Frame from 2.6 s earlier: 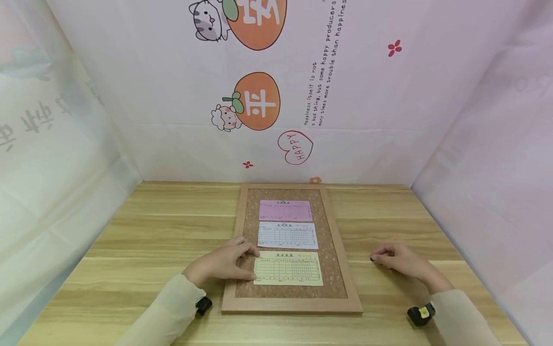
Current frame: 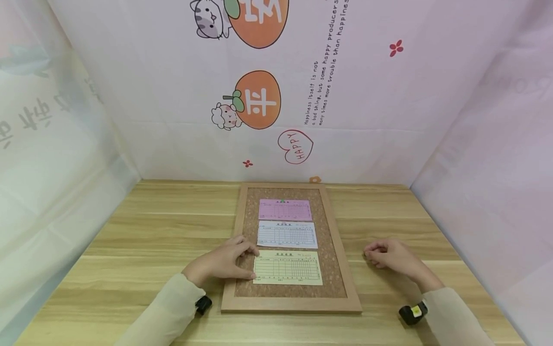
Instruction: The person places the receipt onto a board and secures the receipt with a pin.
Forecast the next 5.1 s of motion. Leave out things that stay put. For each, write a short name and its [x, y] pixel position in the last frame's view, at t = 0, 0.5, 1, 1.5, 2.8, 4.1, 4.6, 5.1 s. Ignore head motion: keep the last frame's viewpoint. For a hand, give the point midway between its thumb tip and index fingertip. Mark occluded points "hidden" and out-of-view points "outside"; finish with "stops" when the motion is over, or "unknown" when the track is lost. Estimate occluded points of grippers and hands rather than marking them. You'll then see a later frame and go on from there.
black push pin: [365, 254] [358, 250] [348, 247] [334, 245] [304, 250] [284, 251] stops
right hand: [370, 254] [364, 250] [352, 246] [340, 245] [310, 250] [289, 251] stops

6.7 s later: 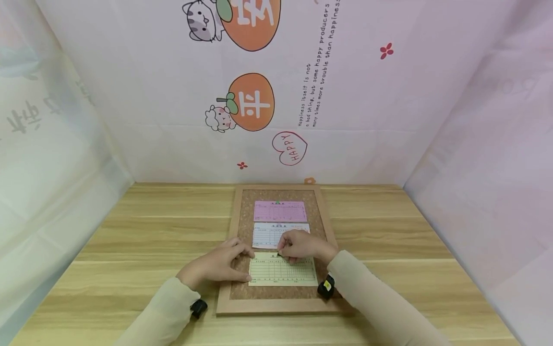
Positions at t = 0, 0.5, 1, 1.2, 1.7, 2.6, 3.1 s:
right hand: [285, 252] [284, 252] [284, 252] [285, 252] [292, 252] [316, 249] [329, 247]

